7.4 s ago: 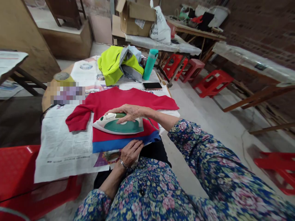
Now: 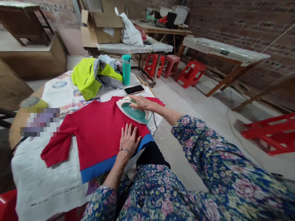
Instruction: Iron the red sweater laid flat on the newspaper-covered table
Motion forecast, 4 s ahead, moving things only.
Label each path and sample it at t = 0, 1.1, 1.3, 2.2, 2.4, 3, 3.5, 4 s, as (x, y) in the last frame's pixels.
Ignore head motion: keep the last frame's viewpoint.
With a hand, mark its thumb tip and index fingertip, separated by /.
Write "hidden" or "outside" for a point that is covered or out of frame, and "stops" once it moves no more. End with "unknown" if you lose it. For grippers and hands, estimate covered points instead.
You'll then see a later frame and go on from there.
teal and white steam iron: (134, 110) (112, 112) (108, 112) (106, 124) (106, 122) (109, 135) (111, 141) (123, 145)
left hand: (137, 136)/(136, 127) (140, 137)/(142, 130) (140, 138)/(142, 129) (137, 138)/(141, 131) (137, 144)/(142, 135) (121, 162)/(123, 155) (120, 163)/(123, 158) (120, 162)/(122, 159)

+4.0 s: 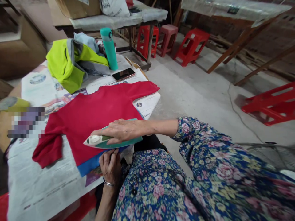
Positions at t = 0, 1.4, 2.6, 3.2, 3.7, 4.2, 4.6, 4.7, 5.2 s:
teal and white steam iron: (115, 136) (132, 112) (123, 100) (115, 98) (125, 102) (137, 107) (127, 99) (124, 97) (136, 113)
left hand: (117, 152)/(119, 149) (122, 128)/(115, 119) (123, 128)/(116, 119) (122, 127)/(115, 119) (122, 127)/(116, 119) (125, 128)/(117, 119) (127, 129)/(123, 126) (127, 128)/(123, 128) (128, 128)/(124, 129)
right hand: (107, 142)/(92, 137) (123, 105)/(121, 98) (113, 92)/(112, 92) (107, 96)/(102, 92) unknown

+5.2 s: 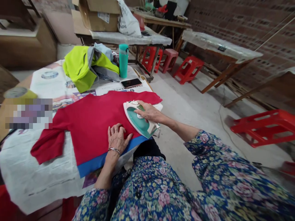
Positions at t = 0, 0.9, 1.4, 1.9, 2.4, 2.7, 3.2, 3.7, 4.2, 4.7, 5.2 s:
teal and white steam iron: (140, 119) (119, 100) (138, 114) (138, 121) (119, 110) (110, 120) (124, 140) (110, 135) (119, 144) (121, 141) (122, 149)
left hand: (129, 133)/(125, 133) (127, 134)/(123, 133) (127, 133)/(123, 133) (127, 133)/(124, 133) (126, 135)/(124, 134) (91, 140)/(92, 133) (85, 110)/(78, 105) (79, 103)/(80, 103) (79, 103)/(81, 101) (91, 115)/(85, 109) (94, 113)/(85, 107)
right hand: (131, 111)/(131, 104) (107, 92)/(113, 97) (132, 110)/(129, 102) (134, 119)/(127, 109) (112, 107)/(108, 103) (103, 120)/(94, 114) (120, 141)/(106, 134) (104, 138)/(91, 130) (120, 152)/(102, 146) (120, 144)/(104, 135) (121, 154)/(105, 146)

